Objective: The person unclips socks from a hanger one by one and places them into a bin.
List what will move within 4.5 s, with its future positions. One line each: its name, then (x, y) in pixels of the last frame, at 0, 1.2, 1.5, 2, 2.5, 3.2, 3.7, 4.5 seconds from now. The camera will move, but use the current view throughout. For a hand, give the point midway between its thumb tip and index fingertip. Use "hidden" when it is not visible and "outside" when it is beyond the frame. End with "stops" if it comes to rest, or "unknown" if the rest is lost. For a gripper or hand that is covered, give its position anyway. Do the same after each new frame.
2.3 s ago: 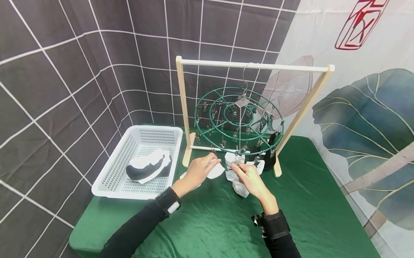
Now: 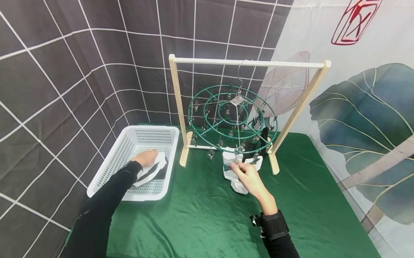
white sock: (230, 160) (230, 160) (230, 160) (230, 160) (230, 160) (230, 160) (230, 160) (214, 176)
white sock: (239, 184) (239, 184) (239, 184) (239, 184) (241, 199) (228, 195) (227, 190) (222, 183)
right hand: (239, 171) (237, 172) (237, 170) (251, 159) (245, 168) (240, 169) (240, 169) (235, 170)

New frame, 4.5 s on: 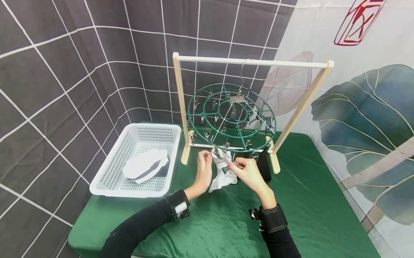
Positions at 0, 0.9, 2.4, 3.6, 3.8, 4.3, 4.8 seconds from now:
white sock: (219, 172) (219, 170) (172, 152) (154, 163) (153, 164) (145, 161) (145, 161)
white sock: (229, 177) (228, 175) (224, 168) (224, 165) stops
left hand: (214, 154) (223, 168) (187, 137) (165, 151) (163, 151) (181, 123) (217, 139)

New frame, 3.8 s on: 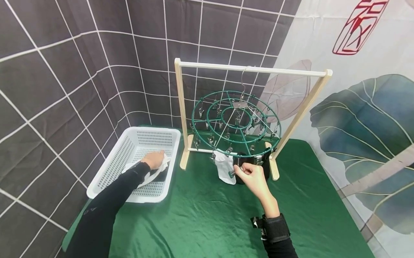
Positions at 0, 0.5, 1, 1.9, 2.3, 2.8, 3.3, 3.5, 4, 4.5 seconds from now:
white sock: (152, 167) (144, 165) stops
white sock: (224, 169) (225, 170) (223, 170) (217, 173) (217, 173) (217, 173) (214, 174) (210, 179) (207, 178) (197, 169)
left hand: (163, 154) (181, 127) (217, 144) (215, 146) (214, 144) (199, 141) (209, 155) (212, 156) (215, 158) (207, 145)
right hand: (244, 173) (244, 173) (242, 174) (223, 157) (224, 157) (224, 154) (225, 157) (229, 159) (232, 159) (234, 159)

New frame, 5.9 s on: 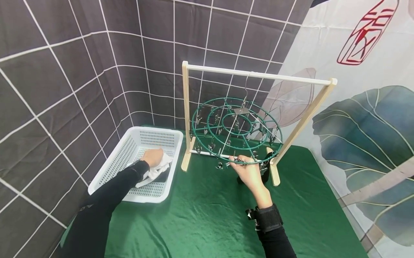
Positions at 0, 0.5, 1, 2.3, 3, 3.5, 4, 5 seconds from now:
black sock: hidden hidden hidden (244, 171) (244, 171) (244, 171) (244, 171) (225, 177)
left hand: (162, 155) (162, 156) (178, 130) (216, 148) (213, 146) (215, 139) (226, 155) (227, 163)
right hand: (238, 164) (237, 164) (236, 164) (273, 166) (251, 153) (250, 161) (247, 165) (245, 167)

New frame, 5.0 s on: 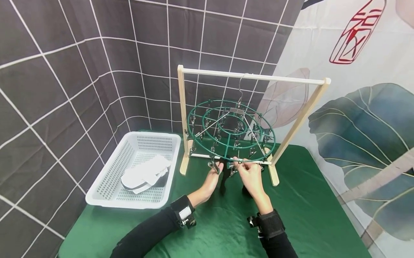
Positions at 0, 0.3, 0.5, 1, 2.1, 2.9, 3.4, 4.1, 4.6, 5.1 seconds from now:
black sock: (224, 179) (217, 183) (215, 182) (198, 172) (149, 160) (145, 163) stops
black sock: (246, 188) (246, 188) (246, 188) (246, 188) (246, 188) (246, 188) (246, 188) (246, 188) (239, 199) (236, 202)
left hand: (225, 164) (226, 166) (224, 161) (215, 158) (159, 157) (161, 149) (217, 148) (218, 155) (213, 151) (220, 167)
right hand: (243, 168) (240, 166) (240, 165) (241, 164) (244, 167) (243, 167) (242, 167) (260, 167) (248, 172) (248, 175)

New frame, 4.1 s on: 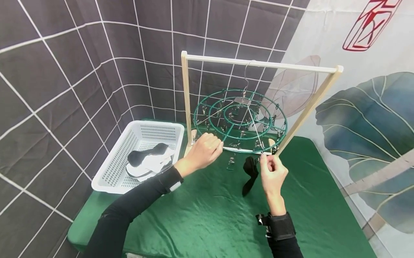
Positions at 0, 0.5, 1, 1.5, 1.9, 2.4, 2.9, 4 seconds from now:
black sock: (250, 176) (242, 191) (239, 194) (229, 189) (223, 183) (222, 182) (213, 167) (163, 153)
left hand: (221, 147) (216, 142) (224, 159) (240, 182) (230, 180) (227, 179) (216, 168) (168, 151)
right hand: (264, 159) (251, 164) (252, 167) (250, 167) (256, 169) stops

